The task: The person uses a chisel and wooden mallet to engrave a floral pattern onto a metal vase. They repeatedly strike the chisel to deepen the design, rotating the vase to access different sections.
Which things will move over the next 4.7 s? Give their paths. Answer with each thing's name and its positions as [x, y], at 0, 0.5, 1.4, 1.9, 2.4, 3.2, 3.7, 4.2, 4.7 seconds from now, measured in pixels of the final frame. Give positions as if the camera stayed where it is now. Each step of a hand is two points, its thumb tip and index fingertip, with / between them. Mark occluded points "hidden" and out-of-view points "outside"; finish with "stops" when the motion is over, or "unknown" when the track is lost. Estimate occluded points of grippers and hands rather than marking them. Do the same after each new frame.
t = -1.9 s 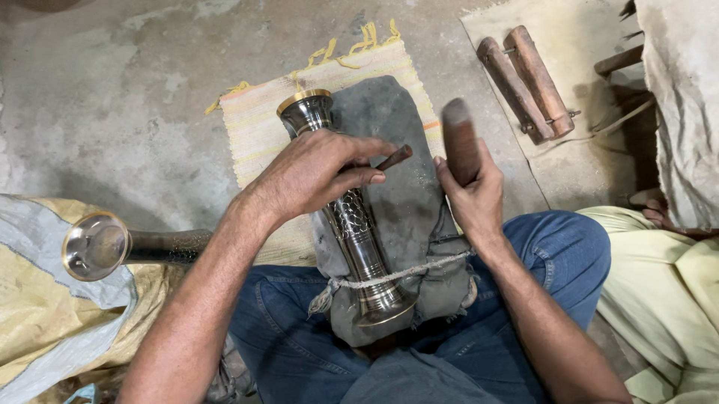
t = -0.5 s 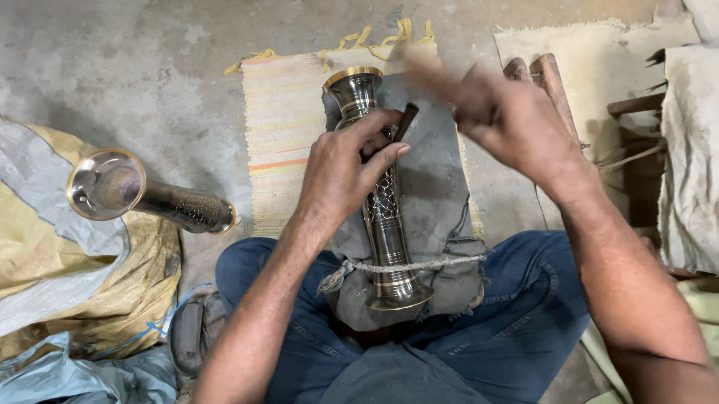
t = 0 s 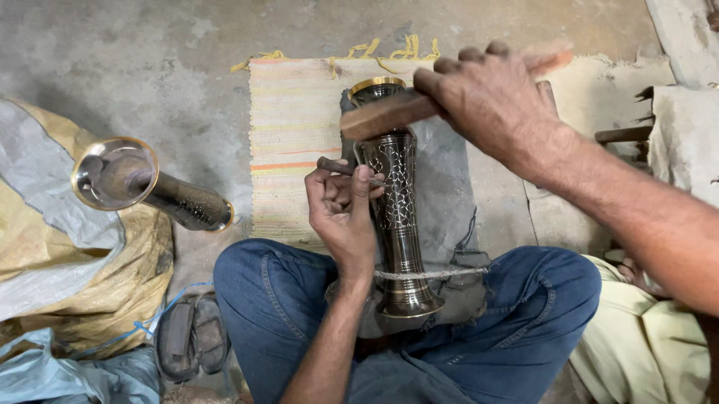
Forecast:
dark metal chisel: [346, 171] [352, 179] [354, 167] [374, 157] [388, 158] [378, 158] [342, 161] [332, 186] [320, 186]
wooden stick mallet: [433, 101] [352, 94] [364, 104] [426, 111] [448, 139] [445, 124] [367, 86] [330, 131] [353, 101]
left hand: [363, 172]/[348, 168] [369, 180]/[352, 178] [373, 172]/[356, 160] [384, 174]/[368, 154] [389, 187]/[392, 153] [379, 178]/[381, 150] [361, 175]/[347, 155] [345, 184]/[329, 184] [334, 183]/[319, 185]
right hand: [437, 99]/[435, 83] [377, 93]/[368, 72] [395, 94]/[395, 86] [442, 117]/[437, 89] [456, 156]/[469, 140] [456, 137]/[465, 112] [397, 99]/[400, 95] [353, 96]/[342, 87] [341, 117]/[340, 82]

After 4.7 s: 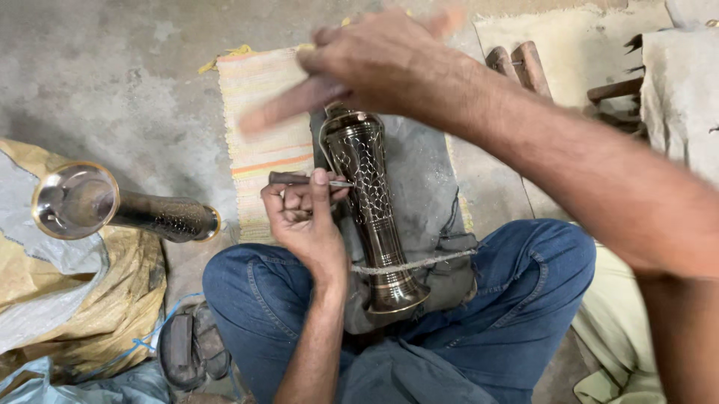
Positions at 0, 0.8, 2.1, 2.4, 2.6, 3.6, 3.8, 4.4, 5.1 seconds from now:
dark metal chisel: [306, 181] [311, 93] [355, 74] [370, 84] [384, 90] [402, 122] [331, 69] [329, 77] [320, 100]
wooden stick mallet: [331, 81] [359, 31] [451, 29] [440, 85] [441, 98] [452, 134] [457, 90] outside [351, 3]
left hand: [320, 176]/[305, 179] [335, 105]/[309, 93] [361, 100]/[349, 65] [372, 109]/[369, 73] [378, 117]/[384, 80] [384, 131]/[400, 99] [344, 86]/[331, 53] [344, 95]/[325, 69] [336, 110]/[311, 93]
right hand: [320, 100]/[314, 60] [366, 37]/[366, 13] [442, 79]/[460, 44] [443, 102]/[459, 82] [443, 122]/[465, 107] [452, 144]/[469, 134] [447, 112]/[468, 99] [407, 20]/[418, 1] [383, 34]/[395, 12]

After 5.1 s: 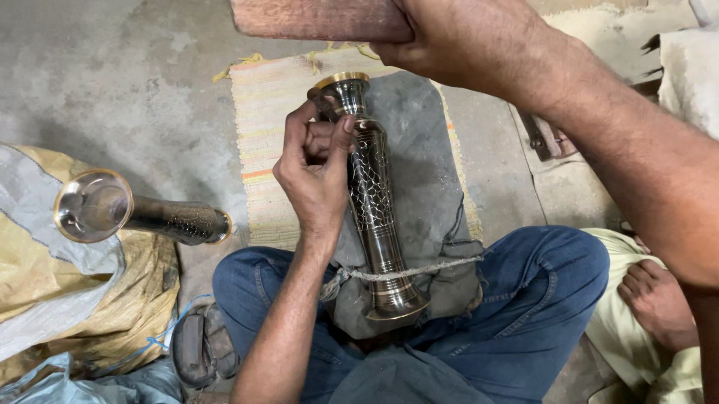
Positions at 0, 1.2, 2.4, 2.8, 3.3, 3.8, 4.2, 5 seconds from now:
dark metal chisel: [330, 111] [381, 98] [373, 102] [345, 95] [326, 98] [315, 126] [317, 122] [382, 101]
wooden stick mallet: [359, 17] [447, 61] [444, 76] [431, 14] [368, 14] [343, 43] [324, 63] [447, 84]
left hand: [346, 121]/[321, 105] [384, 125]/[379, 88] [369, 127]/[369, 89] [355, 118]/[348, 83] [345, 115]/[326, 89] [333, 129]/[311, 120] [341, 127]/[318, 117] [381, 125]/[379, 84]
right hand: [391, 47]/[403, 25] [444, 96]/[462, 73] [447, 83]/[464, 65] [430, 48]/[443, 6] [404, 39]/[412, 19] unknown

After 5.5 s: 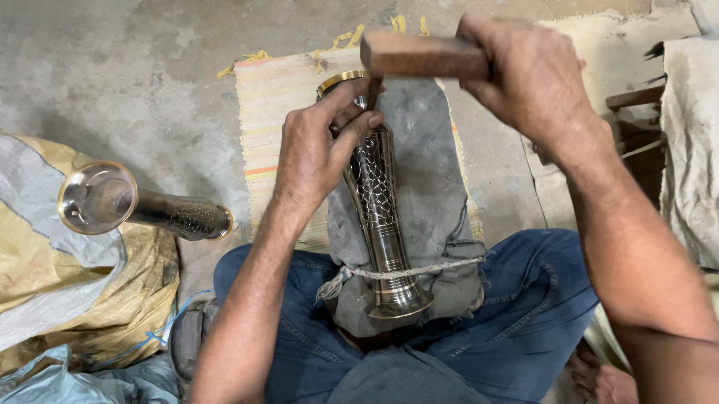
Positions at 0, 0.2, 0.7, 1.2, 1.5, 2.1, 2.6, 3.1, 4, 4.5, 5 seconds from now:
dark metal chisel: [372, 97] [352, 95] [328, 106] [332, 106] [330, 109] [400, 131] [391, 118] [353, 103] [321, 155] [266, 221] [296, 211]
wooden stick mallet: [449, 58] [436, 47] [362, 14] [387, 44] [417, 51] [495, 116] [482, 107] [441, 64] [317, 108] [352, 105] [359, 100]
left hand: [377, 117]/[370, 82] [362, 116]/[346, 86] [350, 121]/[329, 102] [353, 122]/[333, 103] [350, 120]/[332, 104] [389, 155]/[403, 121] [383, 144]/[392, 109] [361, 126]/[347, 95] [340, 150]/[315, 155] [281, 214]/[266, 221] [311, 209]/[299, 204]
right hand: [463, 79]/[473, 52] [455, 58]/[462, 40] [404, 47]/[408, 21] [407, 44]/[410, 24] [427, 52]/[427, 30] [457, 135]/[481, 121] [463, 136]/[475, 124] [445, 73]/[458, 48] [355, 71]/[336, 47] [337, 158]/[361, 79] [347, 154]/[364, 67]

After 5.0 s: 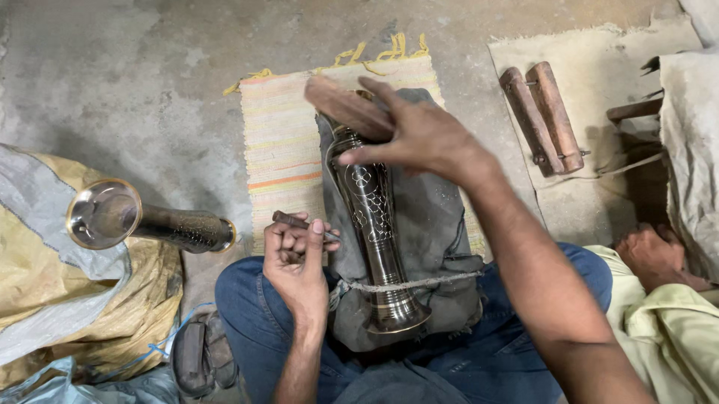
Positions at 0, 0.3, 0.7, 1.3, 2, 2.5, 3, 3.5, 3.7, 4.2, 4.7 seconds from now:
dark metal chisel: [303, 224] [303, 198] [375, 110] [389, 130] [338, 111] [337, 107] [400, 120] [417, 152] [418, 158] [413, 150] [390, 122]
wooden stick mallet: [365, 116] [387, 120] [433, 124] [452, 132] [411, 74] [413, 63] [452, 138] [482, 177] [489, 179] [469, 162] [454, 118]
left hand: [318, 223]/[306, 217] [318, 199]/[306, 183] [373, 136]/[371, 104] [379, 151]/[390, 121] [349, 127]/[338, 106] [357, 129]/[343, 110] [389, 148]/[396, 118] [398, 168]/[413, 146] [397, 172]/[416, 150] [394, 166]/[411, 142] [382, 148]/[386, 116]
right hand: [353, 168]/[369, 84] [358, 159]/[374, 85] [421, 159]/[442, 117] [440, 159]/[457, 143] [430, 84]/[434, 60] [426, 84]/[431, 54] [445, 163]/[459, 147] [451, 185]/[473, 172] [459, 187]/[480, 172] [462, 170]/[481, 166] [457, 136]/[479, 116]

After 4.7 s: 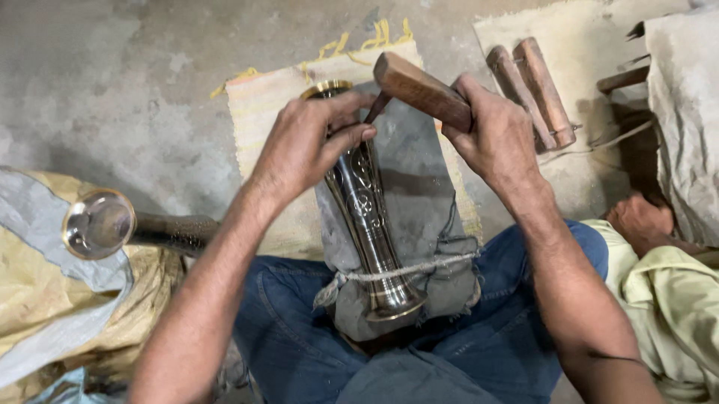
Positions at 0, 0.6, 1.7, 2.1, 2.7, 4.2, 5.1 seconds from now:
dark metal chisel: [375, 110] [324, 104] [396, 131] [394, 140] [352, 113] [385, 138] [322, 126]
wooden stick mallet: [440, 101] [356, 23] [453, 145] [451, 152] [429, 91] [468, 121] [391, 68]
left hand: [370, 136]/[372, 104] [341, 125]/[323, 104] [380, 148]/[393, 118] [382, 158]/[394, 132] [354, 136]/[347, 106] [372, 164]/[383, 131] [336, 143]/[320, 119]
right hand: [444, 119]/[465, 97] [396, 49]/[399, 35] [446, 156]/[465, 145] [453, 156]/[472, 139] [432, 101]/[443, 78] [447, 147]/[465, 138] [408, 74]/[410, 53]

